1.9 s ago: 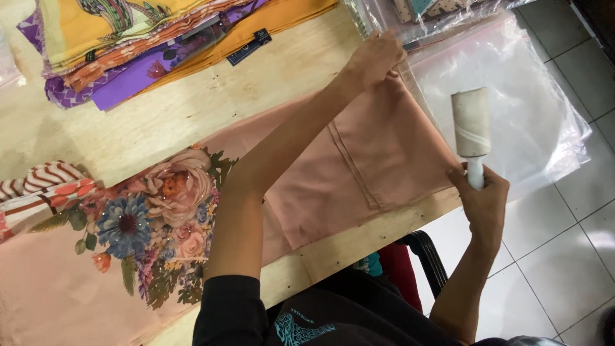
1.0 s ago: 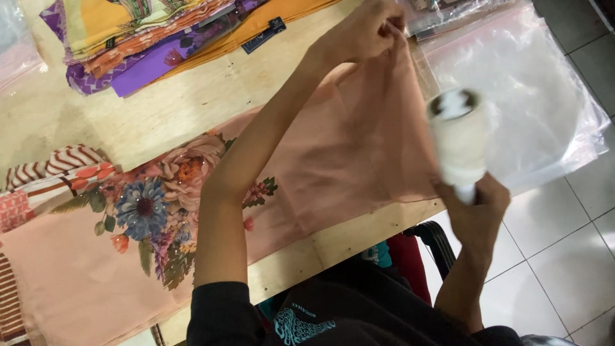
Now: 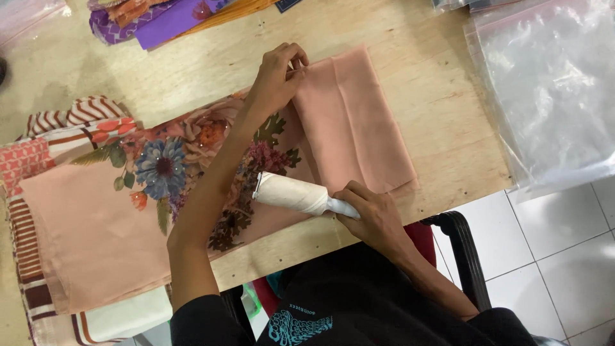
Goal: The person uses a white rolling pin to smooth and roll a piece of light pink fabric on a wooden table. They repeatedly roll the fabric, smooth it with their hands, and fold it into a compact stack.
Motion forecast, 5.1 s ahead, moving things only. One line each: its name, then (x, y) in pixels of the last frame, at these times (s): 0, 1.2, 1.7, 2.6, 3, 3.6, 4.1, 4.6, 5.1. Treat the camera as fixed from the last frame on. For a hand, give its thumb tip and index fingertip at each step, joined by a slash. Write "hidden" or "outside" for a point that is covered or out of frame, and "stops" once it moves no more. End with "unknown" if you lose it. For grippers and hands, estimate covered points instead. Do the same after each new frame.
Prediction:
white lint roller: (303, 196) (354, 48) (328, 28) (355, 55) (346, 49) (377, 85) (380, 167) (403, 169) (396, 78)
left hand: (303, 71)/(306, 70) (297, 89)/(288, 77) (275, 77)/(280, 76) (378, 213)/(381, 154) (386, 179)/(391, 169) (354, 67)/(369, 42) (368, 89)/(380, 59) (371, 97)/(380, 60) (370, 205)/(402, 184)
right hand: (331, 211)/(333, 198) (369, 85)/(380, 74) (355, 56)/(370, 57) (373, 79)/(389, 76) (369, 74)/(388, 77) (403, 88)/(418, 87) (411, 173)/(410, 159) (438, 178)/(440, 171) (431, 101)/(433, 105)

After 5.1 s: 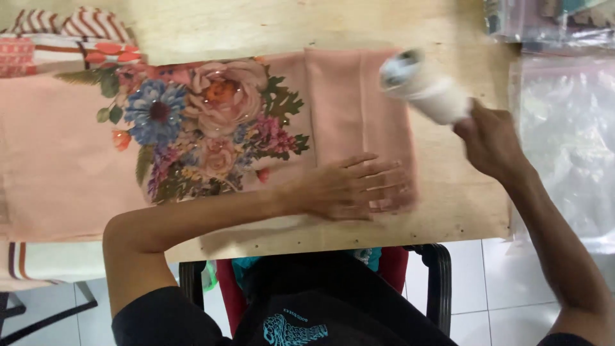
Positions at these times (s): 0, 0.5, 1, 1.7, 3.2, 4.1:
white lint roller: (429, 90) (340, 54) (336, 41) (335, 155) (382, 137) (396, 174)
left hand: (365, 212)/(405, 200) (364, 223)/(394, 192) (363, 224)/(393, 192) (366, 90)/(386, 79) (367, 112)/(390, 85) (368, 111)/(391, 85)
right hand: (457, 125)/(456, 130) (366, 63)/(373, 52) (363, 57)/(381, 49) (367, 164)/(372, 152) (417, 161)/(420, 157) (428, 195)/(433, 183)

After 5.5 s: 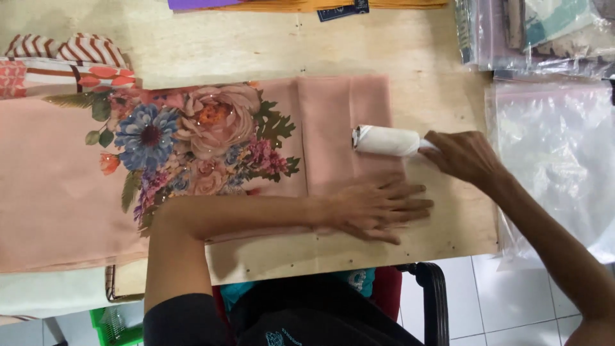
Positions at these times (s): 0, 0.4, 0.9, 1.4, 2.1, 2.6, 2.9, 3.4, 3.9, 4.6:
white lint roller: (394, 141) (403, 69) (378, 42) (389, 85) (199, 180) (180, 94) (179, 132) (181, 129) (198, 178) (204, 235)
left hand: (400, 241)/(433, 211) (400, 239)/(431, 211) (398, 242)/(430, 213) (401, 243)/(433, 215) (239, 263)/(243, 214) (223, 263)/(230, 214) (166, 212)/(108, 164) (169, 214)/(112, 165) (110, 131)/(85, 91) (89, 139)/(55, 99)
right hand: (425, 146)/(433, 139) (428, 84)/(439, 84) (405, 62)/(413, 68) (417, 104)/(424, 101) (236, 176)/(232, 162) (223, 109)/(221, 100) (215, 130)/(216, 121) (222, 129)/(219, 119) (236, 185)/(234, 175) (244, 233)/(245, 214)

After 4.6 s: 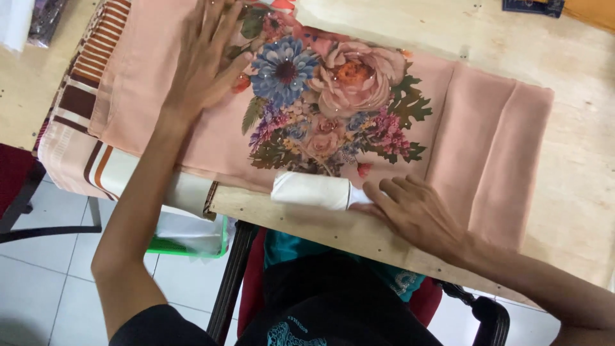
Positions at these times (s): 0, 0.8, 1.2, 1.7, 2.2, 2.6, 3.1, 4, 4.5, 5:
white lint roller: (320, 192) (349, 140) (405, 132) (384, 196) (371, 235) (349, 201) (437, 99) (466, 61) (449, 136) (444, 172)
left hand: (251, 58)/(241, 7) (275, 141)/(267, 90) (349, 112)/(367, 72) (363, 96)/(384, 64) (364, 95)/(385, 62) (365, 96)/(385, 63) (404, 181)/(429, 156) (406, 184)/(434, 155) (497, 85)/(498, 99) (462, 143)/(497, 119)
right hand: (361, 205)/(368, 188) (397, 164)/(396, 141) (445, 158)/(450, 145) (425, 213)/(430, 199) (413, 247)/(413, 229) (387, 220)/(391, 205) (470, 133)/(472, 116) (498, 95)/(499, 83) (481, 164)/(478, 156) (486, 201)/(481, 186)

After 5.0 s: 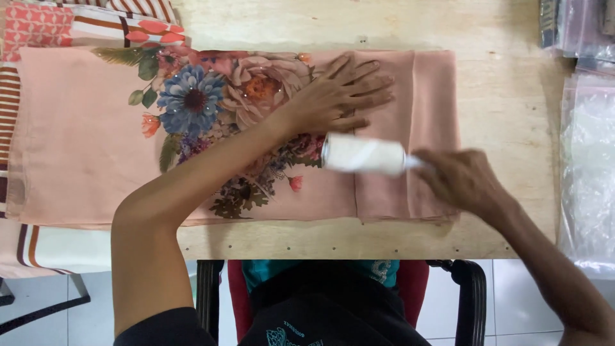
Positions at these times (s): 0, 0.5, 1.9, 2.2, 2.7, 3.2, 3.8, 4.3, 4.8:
white lint roller: (372, 156) (378, 208) (441, 58) (409, 75) (474, 64) (475, 75) (461, 126) (429, 205) (427, 170)
left hand: (372, 126)/(398, 94) (371, 126)/(397, 97) (397, 213)/(432, 191) (396, 213)/(432, 191) (409, 153)/(432, 117) (418, 111)/(422, 56) (473, 78)/(494, 75) (461, 115)/(479, 99) (457, 118)/(482, 99)
right hand: (415, 174)/(408, 160) (422, 215)/(415, 200) (452, 102)/(461, 100) (432, 110)/(439, 101) (479, 114)/(488, 102) (480, 121)/(485, 112) (498, 146)/(504, 135) (468, 219)/(466, 206) (462, 185)/(465, 178)

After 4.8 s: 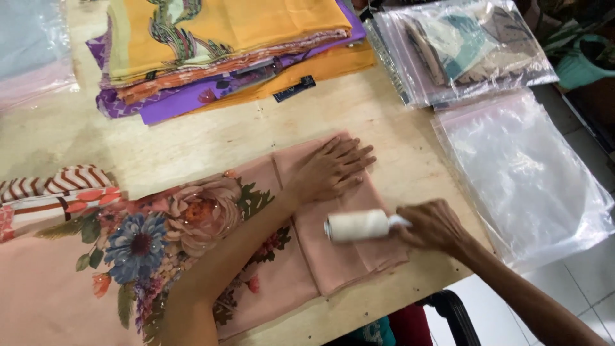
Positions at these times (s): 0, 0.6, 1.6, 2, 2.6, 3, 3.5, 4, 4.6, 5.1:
light pink floral fabric: (198, 259) (198, 259) (198, 259) (198, 259) (198, 258) (196, 261) (193, 265) (182, 268) (162, 264) (164, 263)
white lint roller: (365, 225) (340, 227) (374, 259) (391, 285) (409, 152) (395, 164) stops
left hand: (363, 180)/(375, 159) (363, 179)/(376, 156) (363, 180)/(376, 155) (363, 180)/(375, 156) (348, 147)/(355, 143) (334, 128)/(343, 139) (300, 126)/(309, 142) (267, 132)/(265, 140) (188, 188)/(189, 190) (178, 189)/(177, 186)
right hand: (396, 229)/(397, 221) (373, 227)/(374, 222) (406, 262)/(400, 249) (426, 280)/(424, 274) (426, 181)/(434, 179) (372, 232)/(384, 213) (368, 243)/(379, 223) (315, 270)/(315, 257) (230, 313)/(216, 311) (211, 331)/(212, 297)

